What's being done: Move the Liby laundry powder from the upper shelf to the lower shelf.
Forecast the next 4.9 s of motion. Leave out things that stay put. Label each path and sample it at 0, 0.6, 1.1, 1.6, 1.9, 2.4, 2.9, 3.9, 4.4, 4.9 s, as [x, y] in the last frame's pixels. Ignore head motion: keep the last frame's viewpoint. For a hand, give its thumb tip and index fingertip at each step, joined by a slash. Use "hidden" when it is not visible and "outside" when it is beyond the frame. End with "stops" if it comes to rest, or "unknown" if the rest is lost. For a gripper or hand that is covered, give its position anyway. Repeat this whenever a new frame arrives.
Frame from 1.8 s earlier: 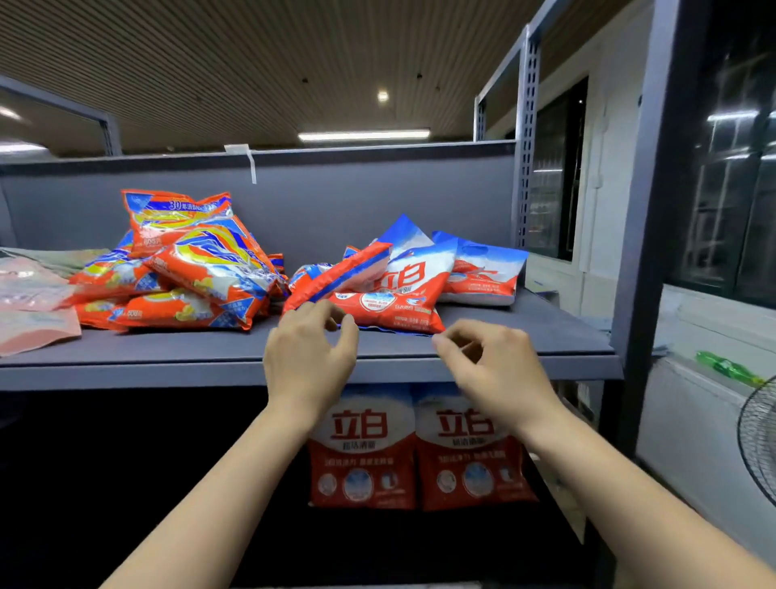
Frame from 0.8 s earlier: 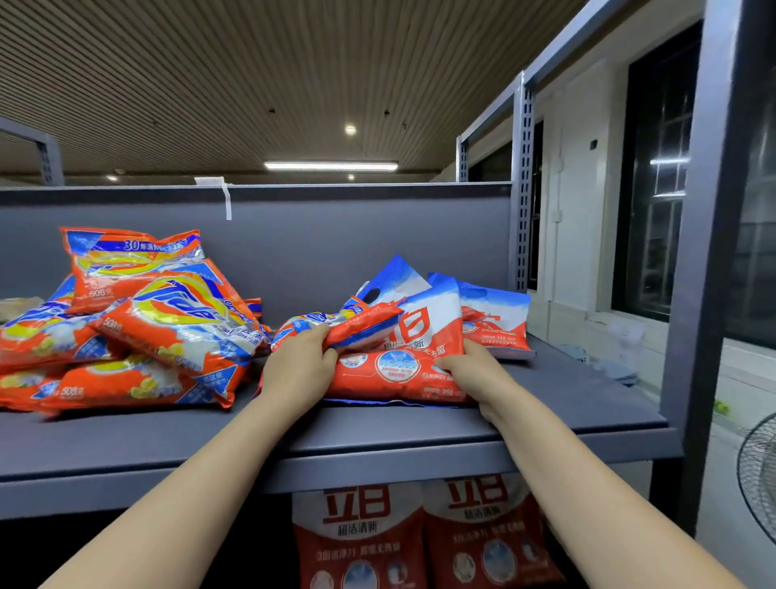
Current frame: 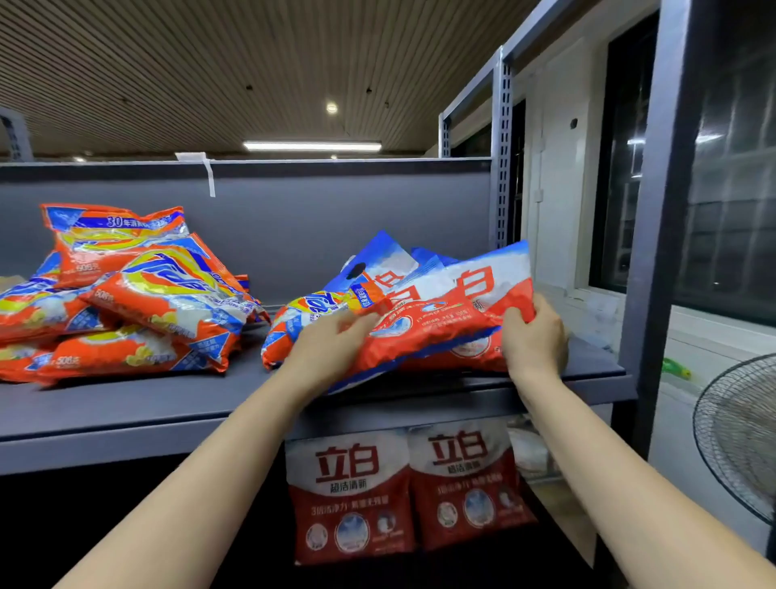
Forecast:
red, white and blue Liby powder bag: [418, 338] [423, 330] [397, 305] [420, 395] [409, 519] [351, 550] [349, 516] [350, 516] stops
red, white and blue Liby powder bag: [467, 298] [521, 290] [526, 297] [576, 342] [545, 432] [494, 503] [476, 493] [471, 486] stops
left hand: [382, 314]/[375, 330] [360, 320]/[370, 322] [289, 270]/[293, 284] [297, 347]/[302, 359] [287, 486]/[294, 496] [262, 550]/[261, 560] [286, 507]/[278, 518] [414, 560]/[395, 509] [413, 530]/[398, 507] [467, 418]/[452, 408]
right hand: [520, 309]/[513, 305] [517, 299]/[509, 317] [552, 282]/[544, 299] [622, 334]/[631, 376] [612, 433]/[606, 456] [546, 501]/[537, 501] [521, 476]/[506, 472] [451, 534]/[464, 480] [481, 547]/[474, 508] [522, 425]/[513, 441]

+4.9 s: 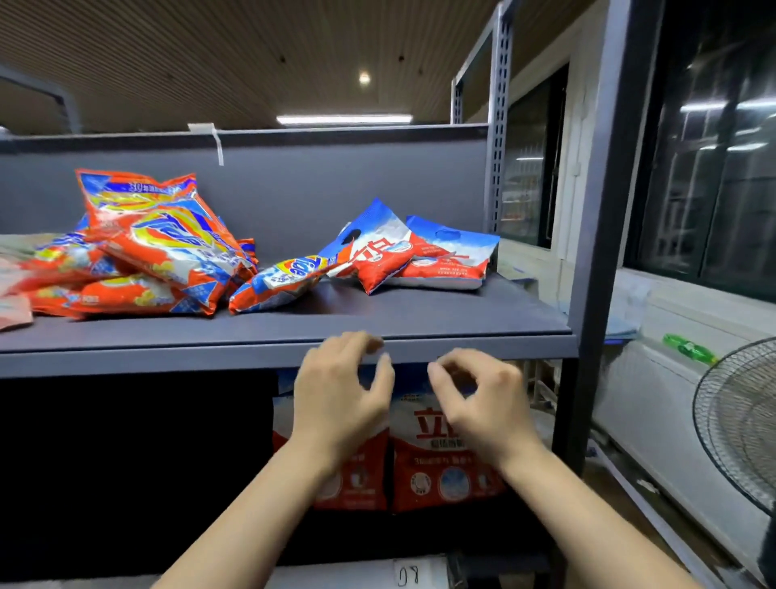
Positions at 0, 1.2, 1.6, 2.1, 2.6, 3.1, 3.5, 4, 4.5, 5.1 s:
red, white and blue Liby powder bag: [376, 247] [377, 245] [386, 241] [359, 183] [289, 257] [273, 261] [285, 283] [304, 455] [324, 465] [324, 461]
red, white and blue Liby powder bag: [449, 255] [452, 264] [463, 265] [470, 232] [476, 250] [478, 253] [493, 245] [466, 420] [451, 450] [448, 457]
left hand: [385, 354]/[382, 348] [365, 243]/[366, 246] [360, 247]/[362, 250] [329, 211]/[326, 201] [254, 263]/[237, 270] [216, 289]/[227, 287] [186, 317]/[198, 323] [238, 452]/[245, 465] [268, 448]/[275, 462] [374, 500]/[359, 457]
right hand: [431, 363]/[431, 378] [449, 253]/[451, 256] [468, 259]/[460, 255] [511, 222]/[495, 244] [528, 252]/[514, 241] [484, 252]/[483, 267] [577, 254]/[552, 273] [539, 407]/[533, 431] [500, 426]/[492, 441] [442, 497]/[462, 452]

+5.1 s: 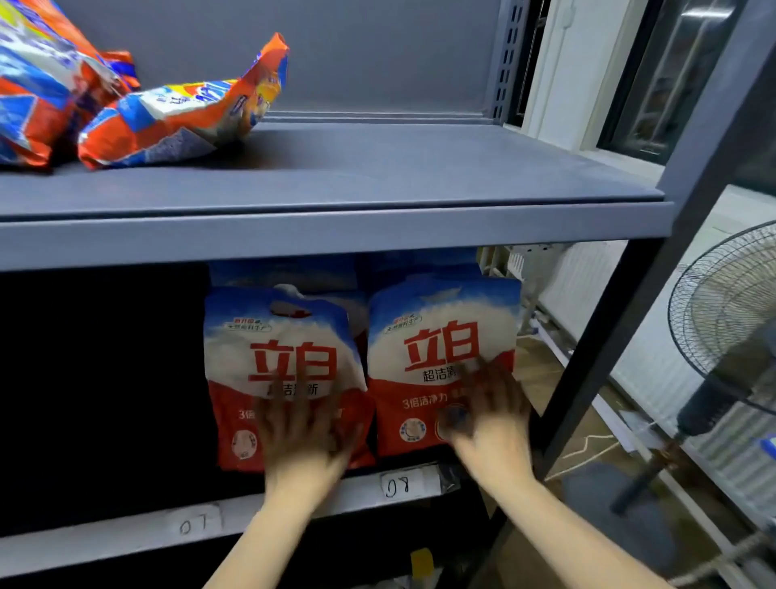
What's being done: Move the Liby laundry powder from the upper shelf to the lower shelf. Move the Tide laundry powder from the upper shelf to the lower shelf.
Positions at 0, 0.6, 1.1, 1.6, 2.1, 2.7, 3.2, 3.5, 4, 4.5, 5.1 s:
orange Tide powder bag: [36, 85] [36, 85] [36, 85] [36, 85] [36, 85] outside outside outside outside outside outside
orange Tide powder bag: [182, 119] [182, 119] [182, 119] [182, 119] [182, 119] [190, 96] outside outside hidden outside [8, 398]
left hand: [357, 420]/[333, 372] [372, 436]/[344, 391] [352, 410]/[334, 373] [237, 372]/[240, 372] outside outside outside outside outside outside outside
right hand: [438, 409]/[462, 357] [416, 432]/[425, 379] [420, 424]/[419, 369] [321, 385]/[315, 381] [143, 97]/[195, 148] [221, 83]/[246, 121] outside outside [49, 146]/outside [121, 389]/[72, 415] [154, 335]/[156, 337]

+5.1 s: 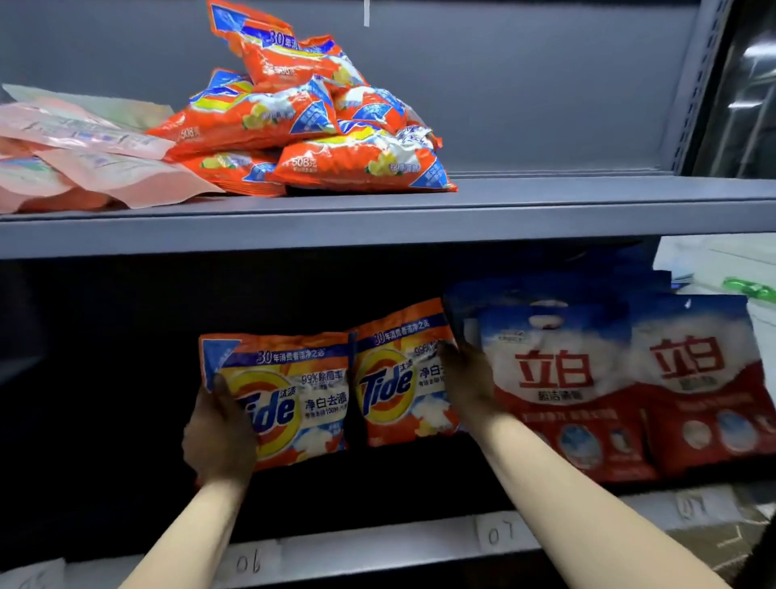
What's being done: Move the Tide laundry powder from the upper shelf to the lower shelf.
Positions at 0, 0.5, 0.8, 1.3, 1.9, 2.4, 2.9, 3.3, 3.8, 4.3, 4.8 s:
orange Tide powder bag: [279, 398] [286, 356] [296, 329] [300, 321] [287, 303] stops
orange Tide powder bag: [406, 374] [377, 323] [380, 322] [376, 317] [385, 305] stops
orange Tide powder bag: [289, 51] [289, 51] [289, 51] [289, 51] [289, 51] [289, 51] [289, 51] [289, 51] [294, 60] [296, 71] [247, 68]
orange Tide powder bag: [376, 109] [376, 109] [376, 109] [376, 109] [376, 109] [376, 109] [376, 109] [376, 109] [376, 109] [372, 106] [428, 81]
left hand: [213, 379]/[219, 391] [230, 346]/[232, 357] [251, 323]/[262, 333] [300, 349]/[265, 346] [335, 365]/[333, 349] [373, 355]/[358, 337] [421, 216]/[411, 240] [201, 45]/[208, 53] [262, 40]/[267, 57] [289, 42]/[287, 72] [207, 27]/[215, 38]
right hand: [443, 343]/[432, 348] [416, 316]/[409, 320] [421, 309]/[413, 315] [415, 332]/[420, 326] [394, 371]/[402, 348] [420, 361]/[414, 336] [436, 269]/[425, 286] [440, 92]/[444, 136] [401, 98]/[403, 115] [387, 97]/[398, 101] [457, 79]/[462, 69]

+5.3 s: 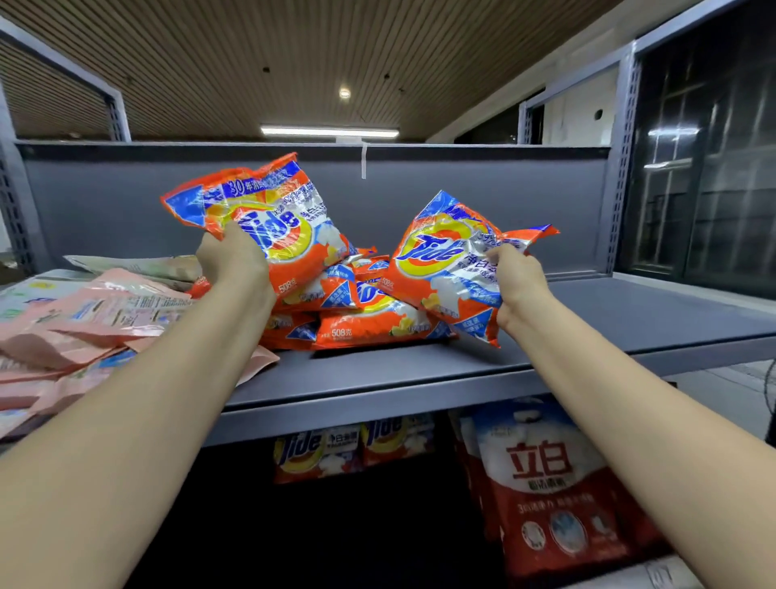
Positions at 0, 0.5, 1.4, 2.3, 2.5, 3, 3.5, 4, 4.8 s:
orange Tide powder bag: [267, 228] [290, 247] [384, 580] [312, 490] [312, 474] [320, 465] [329, 465] [335, 469] [335, 469]
orange Tide powder bag: [458, 267] [520, 272] [550, 530] [408, 463] [398, 451] [395, 447] [401, 445] [414, 448] [414, 448]
left hand: [228, 233]/[243, 231] [200, 228]/[216, 252] [279, 547]/[277, 542] [259, 466]/[262, 476] [261, 451]/[269, 461] [305, 454]/[261, 453] [361, 483]/[356, 446] [364, 486]/[354, 468] [408, 461]/[392, 467]
right hand: [485, 258]/[487, 255] [572, 274]/[566, 278] [563, 482]/[580, 507] [434, 420]/[428, 419] [427, 412]/[419, 402] [412, 432]/[423, 393] [406, 481]/[409, 444] [408, 491]/[412, 460] [467, 474]/[457, 465]

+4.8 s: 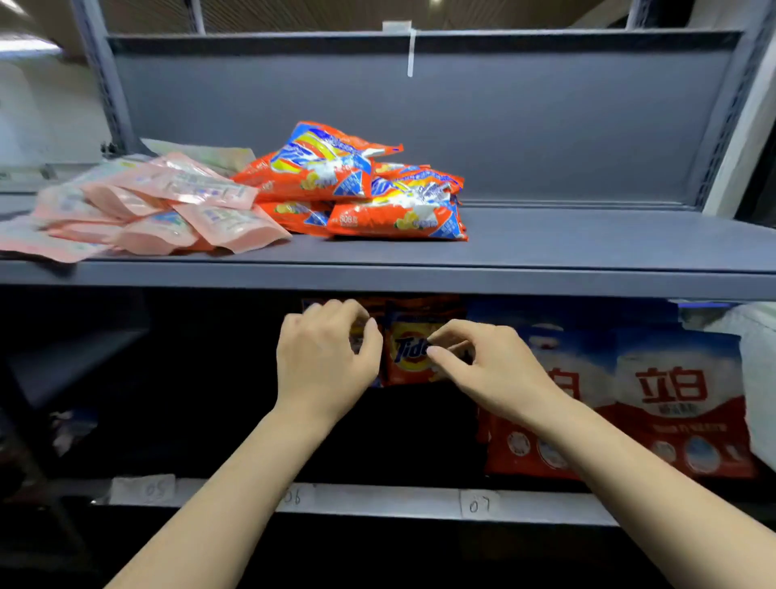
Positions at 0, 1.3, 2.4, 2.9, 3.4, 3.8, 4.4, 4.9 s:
orange Tide powder bag: [309, 166] [337, 180] [310, 213] [321, 386] [316, 398] [327, 373] [330, 368] [332, 361]
orange Tide powder bag: [398, 211] [412, 211] [517, 212] [473, 400] [438, 401] [419, 365] stops
left hand: [371, 321]/[363, 329] [309, 153]/[305, 170] [213, 165]/[235, 171] [256, 354]/[270, 368] [276, 376]/[278, 372] [285, 350]/[299, 356] [323, 359]/[276, 343] [373, 394]/[371, 362]
right hand: [429, 347]/[426, 342] [442, 214]/[444, 209] [602, 175]/[595, 233] [509, 348]/[518, 389] [471, 375]/[466, 384] [449, 338]/[442, 338] [423, 354]/[448, 313] [418, 405]/[426, 366]

